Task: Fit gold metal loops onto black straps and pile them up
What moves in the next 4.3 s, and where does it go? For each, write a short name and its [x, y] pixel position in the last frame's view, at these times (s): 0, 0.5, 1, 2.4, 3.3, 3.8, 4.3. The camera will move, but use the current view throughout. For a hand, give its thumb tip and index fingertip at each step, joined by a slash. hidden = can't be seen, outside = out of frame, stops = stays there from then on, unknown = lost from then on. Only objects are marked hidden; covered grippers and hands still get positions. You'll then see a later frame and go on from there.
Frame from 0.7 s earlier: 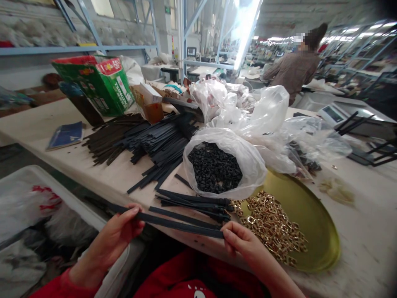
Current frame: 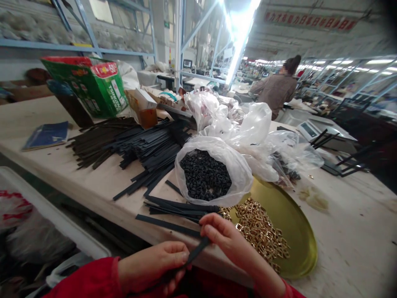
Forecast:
black strap: [183, 265] [183, 225] [198, 230] [199, 237] [211, 242] [206, 242] [207, 241]
gold metal loop: hidden hidden hidden [234, 221] [219, 226] [219, 230] [218, 233]
small black keeper band: hidden [219, 181] [211, 223] [210, 233] hidden hidden hidden
left hand: [195, 250]/[192, 266] [196, 209]/[194, 217] [197, 231]/[196, 240] [199, 240]/[199, 248] [212, 241]/[210, 252] [203, 243]/[201, 255] [208, 244]/[205, 257]
right hand: [206, 222]/[201, 224] [219, 184]/[218, 186] [214, 223]/[211, 220] [233, 220]/[231, 223] [226, 238]/[220, 236] [222, 236]/[219, 233] [222, 236]/[221, 232]

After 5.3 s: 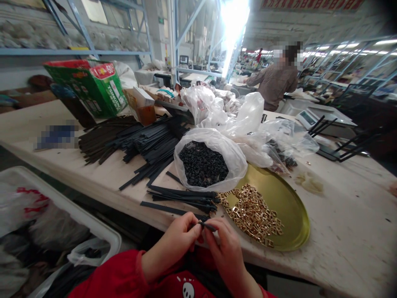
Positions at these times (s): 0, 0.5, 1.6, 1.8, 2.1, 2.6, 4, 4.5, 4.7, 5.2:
black strap: [205, 226] [210, 228] [188, 206] [181, 204] [193, 201] [195, 216] [204, 268] [207, 281] [207, 282] [199, 273]
gold metal loop: [201, 223] [201, 228] hidden hidden hidden hidden [208, 239] [211, 254] [212, 256] [210, 261]
small black keeper band: hidden hidden [207, 173] [205, 174] [200, 196] [199, 213] [195, 245] [196, 260] stops
left hand: [204, 226]/[200, 232] [201, 234]/[198, 241] [191, 208]/[192, 214] [188, 202]/[189, 209] [196, 200]/[194, 209] [196, 220]/[199, 225] [195, 254]/[201, 242] [200, 264]/[202, 253] [196, 261]/[193, 273] [196, 265]/[193, 282]
right hand: [205, 229]/[203, 230] [203, 229]/[205, 232] [208, 175]/[207, 175] [208, 176]/[208, 176] [198, 201]/[203, 202] [200, 214]/[201, 207] [198, 241]/[202, 240] [198, 256]/[200, 259] [201, 255]/[200, 263] [199, 258]/[192, 250]

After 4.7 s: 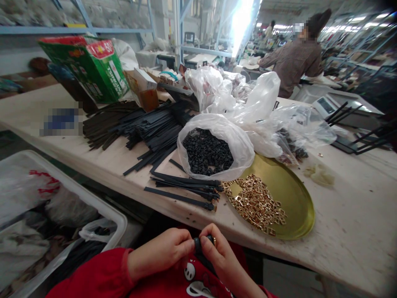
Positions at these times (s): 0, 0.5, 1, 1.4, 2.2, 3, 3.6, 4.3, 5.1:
black strap: [208, 263] [200, 255] [198, 184] [191, 182] hidden hidden hidden hidden hidden
black strap: hidden hidden hidden hidden [183, 215] [175, 188] [192, 188] [193, 198] [196, 207]
small black keeper band: hidden hidden hidden hidden hidden [207, 153] [210, 184] [206, 190] [200, 205]
left hand: [198, 245]/[194, 255] [197, 248]/[194, 262] [197, 178]/[196, 183] [168, 150]/[167, 150] [181, 233]/[182, 235] [186, 178]/[190, 179] [193, 189]/[194, 201] [192, 200]/[191, 208] [195, 211]/[193, 222]
right hand: [202, 239]/[201, 246] [201, 242]/[194, 234] [213, 183]/[212, 185] [213, 182]/[214, 179] [196, 189]/[199, 199] [210, 154]/[207, 153] [210, 181]/[210, 177] [209, 191]/[209, 189] [203, 206]/[202, 202]

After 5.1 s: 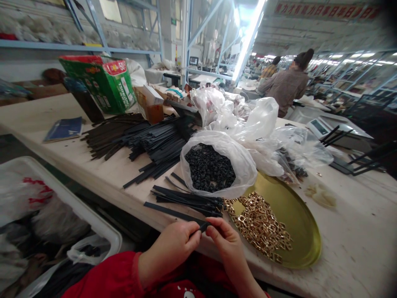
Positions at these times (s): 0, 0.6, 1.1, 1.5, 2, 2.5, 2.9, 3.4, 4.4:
black strap: [200, 228] [202, 233] [171, 210] [220, 212] [193, 226] [170, 252] [204, 232] [199, 212] [205, 222]
small black keeper band: [204, 226] [202, 232] [197, 233] [192, 235] [186, 237] [197, 233] [205, 231] [201, 210] [208, 219]
left hand: [199, 233]/[197, 245] [201, 235]/[203, 245] [210, 245]/[208, 248] [217, 225]/[217, 236] [183, 249]/[179, 263] [139, 281]/[146, 273] [202, 235]/[209, 240] [202, 214]/[199, 225] [209, 226]/[204, 235]
right hand: [207, 228]/[205, 221] [205, 236]/[199, 230] [205, 247]/[202, 251] [216, 217]/[211, 213] [185, 236]/[184, 228] [199, 221]/[196, 230] [210, 215]/[205, 226] [226, 188]/[221, 192] [247, 202]/[249, 200]

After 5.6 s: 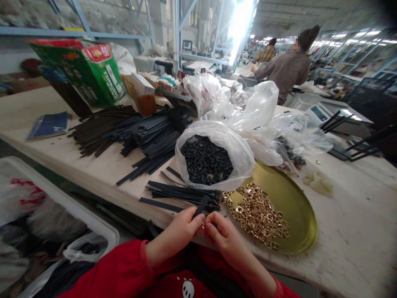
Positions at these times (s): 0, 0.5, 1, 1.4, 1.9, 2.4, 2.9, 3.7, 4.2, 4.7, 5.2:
black strap: [199, 210] [204, 217] [201, 232] [201, 233] [206, 230] [206, 240] [203, 220] [188, 197] [190, 204] [194, 214] [190, 220]
gold metal loop: [205, 221] [208, 225] [209, 225] [205, 229] [197, 232] [196, 237] hidden hidden hidden hidden hidden
small black keeper band: hidden hidden hidden hidden hidden hidden hidden [211, 174] [204, 199] [199, 212] [197, 221]
left hand: [207, 217]/[204, 225] [206, 221]/[202, 232] [200, 236]/[203, 244] [201, 236]/[204, 245] [202, 240]/[198, 245] [201, 242]/[196, 249] [200, 225]/[193, 224] [193, 200]/[192, 205] [195, 205]/[195, 210] [194, 217]/[194, 224] [190, 224]/[195, 216]
right hand: [205, 223]/[208, 232] [207, 229]/[208, 231] [213, 224]/[213, 220] [208, 229]/[206, 226] [201, 235]/[201, 236] [200, 239]/[204, 245] [199, 222]/[198, 230] [213, 174]/[211, 170] [207, 199]/[207, 195] [200, 212]/[203, 210] [202, 218]/[197, 221]

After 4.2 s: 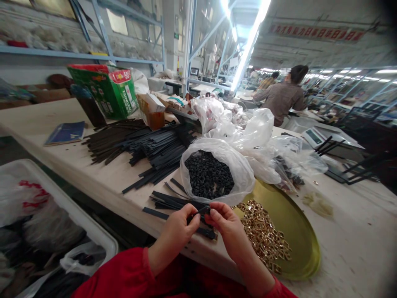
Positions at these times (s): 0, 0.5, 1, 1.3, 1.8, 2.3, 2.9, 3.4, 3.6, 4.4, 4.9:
black strap: [195, 214] [198, 226] [194, 231] [198, 247] [198, 259] [206, 281] outside outside outside [208, 278] [204, 276]
gold metal loop: hidden hidden hidden hidden hidden [211, 254] [214, 285] [215, 276] [215, 272] hidden hidden
small black keeper band: [208, 210] [202, 224] [200, 232] [202, 247] [200, 255] [197, 261] [196, 285] hidden hidden hidden hidden
left hand: [199, 216]/[199, 221] [198, 228]/[197, 236] [193, 235]/[198, 227] [198, 244]/[195, 240] [198, 259]/[197, 259] [198, 268]/[199, 263] [195, 293]/[205, 279] [200, 291]/outside [204, 281]/outside [206, 263]/[201, 281] [207, 276]/[207, 295]
right hand: [211, 210]/[210, 207] [204, 224]/[205, 222] [206, 229]/[200, 233] [204, 246]/[202, 245] [205, 246]/[211, 255] [200, 252]/[204, 256] [201, 284]/[195, 278] [203, 279]/[195, 268] [206, 267]/[198, 261] [208, 258]/[201, 250] [206, 276]/[198, 265]

